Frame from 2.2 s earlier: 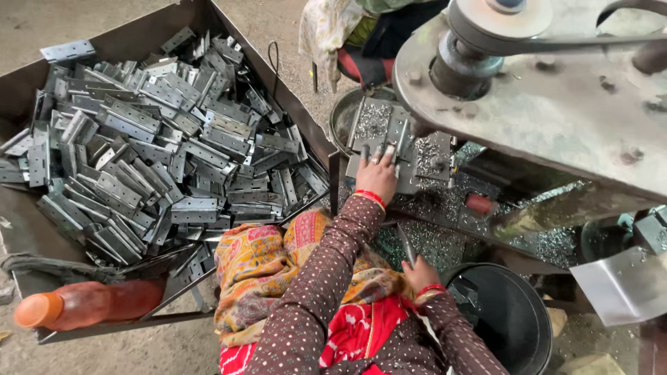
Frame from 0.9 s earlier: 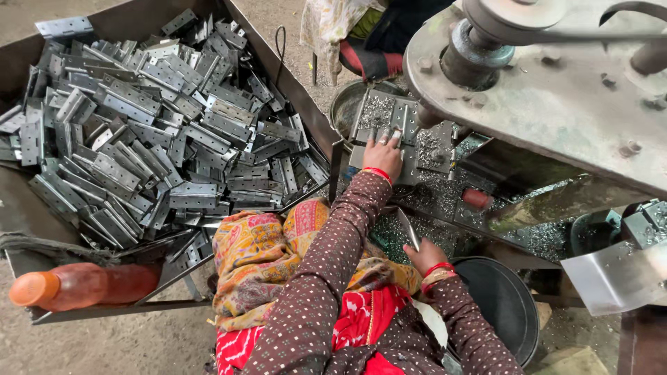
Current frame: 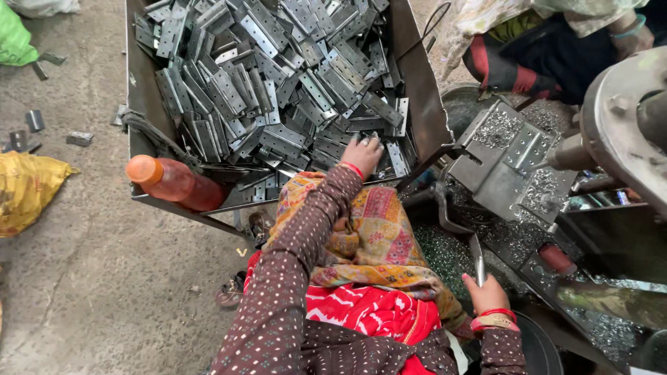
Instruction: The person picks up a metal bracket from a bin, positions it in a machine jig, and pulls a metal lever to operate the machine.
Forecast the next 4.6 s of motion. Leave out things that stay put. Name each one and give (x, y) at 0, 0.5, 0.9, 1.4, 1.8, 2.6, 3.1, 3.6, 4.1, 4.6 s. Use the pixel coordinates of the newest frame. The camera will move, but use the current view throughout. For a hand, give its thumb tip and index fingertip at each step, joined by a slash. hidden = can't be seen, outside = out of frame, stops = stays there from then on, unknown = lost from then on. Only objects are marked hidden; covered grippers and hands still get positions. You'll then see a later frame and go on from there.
metal lever handle: (476, 255) (476, 255) (480, 258) (479, 256) (480, 259) (472, 264) (468, 266) (461, 268) (463, 267) (457, 271)
steel hinge bracket: hidden hidden (314, 131) (285, 140) (290, 142) (478, 181) (501, 199) (507, 182) (510, 181) (518, 171)
left hand: (375, 157)/(382, 147) (362, 157)/(369, 155) (314, 153)/(320, 129) (292, 160)/(298, 139) (295, 153)/(299, 145) (481, 197)/(495, 181) (484, 228)/(488, 206) (497, 200)/(497, 189) stops
right hand: (464, 276)/(474, 284) (465, 274)/(474, 284) (466, 278)/(475, 286) (468, 276)/(478, 285) (468, 277)/(477, 287) (458, 279)/(470, 284) (456, 282)/(468, 289) (450, 281)/(460, 288) stops

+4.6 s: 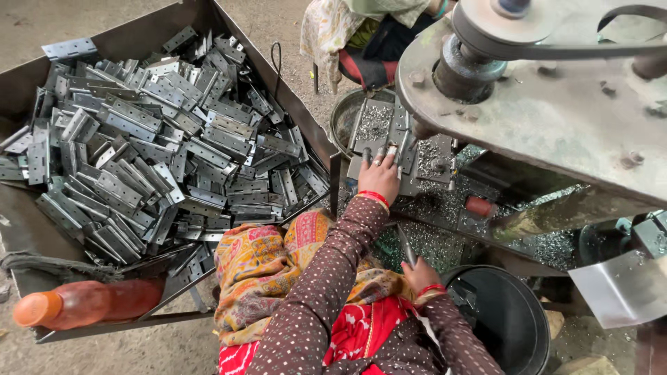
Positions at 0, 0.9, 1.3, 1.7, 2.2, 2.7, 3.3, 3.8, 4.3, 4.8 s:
steel hinge bracket: (399, 144) (399, 131) (398, 136) (402, 190) (394, 169) (396, 161) (400, 152) (400, 147) (400, 135) (397, 132)
left hand: (396, 173)/(393, 168) (395, 158)/(395, 157) (395, 168)/(394, 168) (395, 201)/(397, 192) (387, 179)/(375, 159) (397, 176)/(391, 165) (396, 172)/(394, 165) (395, 173)/(393, 167) (395, 166)/(394, 164) (394, 164)/(394, 161)

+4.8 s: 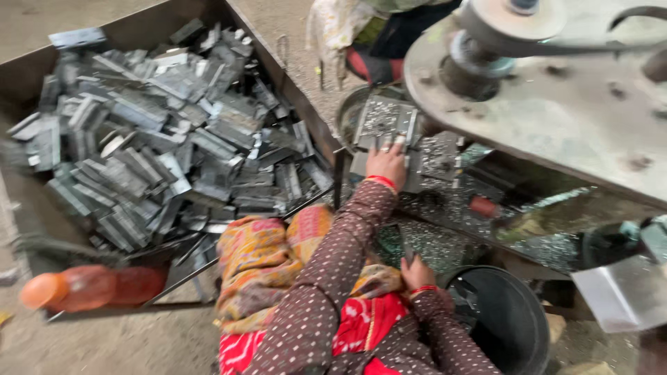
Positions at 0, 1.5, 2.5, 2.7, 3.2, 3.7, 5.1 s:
metal lever handle: (406, 246) (420, 230) (416, 239) (417, 241) (413, 241) stops
steel hinge bracket: (406, 129) (414, 127) (414, 127) (414, 127) (414, 127) (416, 119) hidden
steel hinge bracket: hidden (214, 195) (380, 171) (378, 171) (407, 158) (410, 154) (413, 139)
left hand: (401, 160)/(402, 158) (221, 203)/(220, 185) (378, 189)/(378, 160) (382, 197)/(374, 169) (406, 177)/(404, 163) (403, 180)/(401, 167) (404, 168)/(405, 161)
right hand: (403, 253)/(413, 255) (416, 251)/(429, 256) (411, 258)/(424, 259) (411, 258)/(426, 259) (409, 259)/(424, 262) (404, 259)/(414, 258) (407, 260)/(420, 264)

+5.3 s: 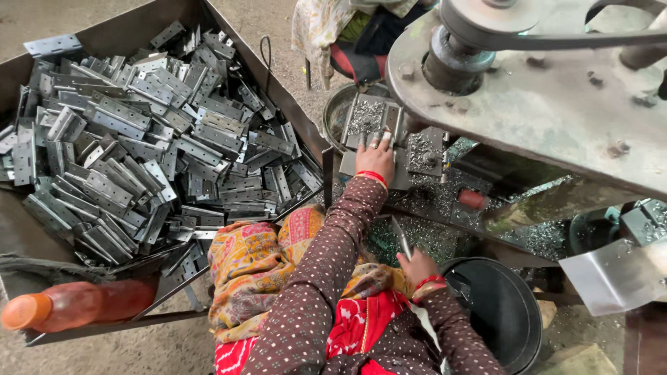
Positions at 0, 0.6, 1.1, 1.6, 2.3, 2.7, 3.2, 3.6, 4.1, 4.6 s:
steel hinge bracket: (394, 126) (390, 156) (389, 158) (391, 167) (389, 153) (394, 142) (393, 132) (391, 128) stops
left hand: (389, 155)/(389, 153) (390, 188)/(389, 179) (400, 180)/(401, 172) (392, 189)/(385, 175) (386, 175)/(384, 167) (390, 162)/(389, 159) (391, 156)/(391, 153) (387, 168)/(386, 163) (389, 163)/(388, 160) (247, 189)/(247, 191)

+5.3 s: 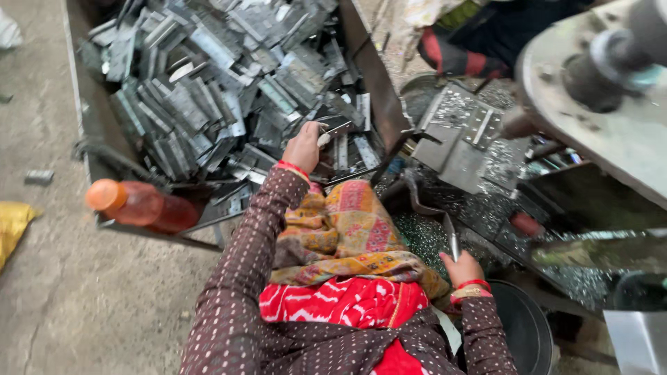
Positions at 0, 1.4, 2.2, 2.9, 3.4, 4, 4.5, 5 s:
metal lever handle: (451, 236) (436, 248) (445, 243) (443, 241) (447, 241) (450, 239) (447, 239) (440, 245)
steel hinge bracket: (331, 129) (472, 154) (477, 141) (483, 122) (478, 140) (459, 163) (473, 164) (476, 151)
left hand: (316, 138)/(319, 126) (458, 178)/(458, 166) (463, 163)/(459, 161) (468, 155)/(466, 151) (461, 171)/(461, 168) (480, 178)/(484, 169) (463, 185)/(461, 175) (461, 176)/(460, 167)
right hand: (441, 253)/(454, 261) (429, 257)/(437, 261) (438, 258)/(449, 265) (437, 255)/(447, 263) (440, 258)/(452, 265) (442, 255)/(453, 262) (440, 255)/(451, 259) (434, 255)/(444, 259)

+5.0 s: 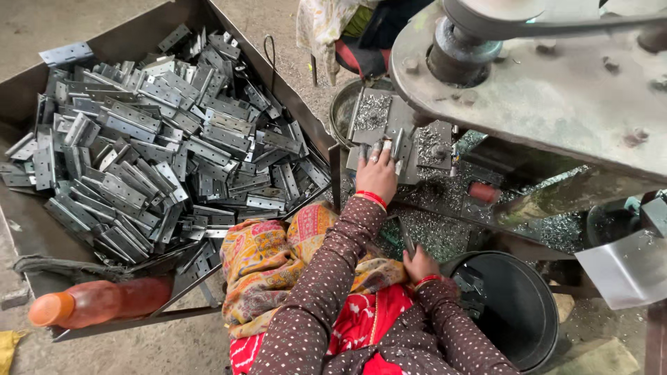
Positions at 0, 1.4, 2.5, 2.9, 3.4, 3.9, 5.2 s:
steel hinge bracket: (396, 146) (393, 133) (397, 122) (397, 122) (397, 122) (397, 122) hidden
steel hinge bracket: hidden hidden hidden (236, 184) (356, 151) (393, 158) (396, 128)
left hand: (392, 172)/(390, 163) (388, 164)/(386, 163) (335, 187)/(337, 173) (243, 194)/(244, 192) (344, 166)/(345, 146) (390, 175)/(387, 168) (392, 152)/(391, 148)

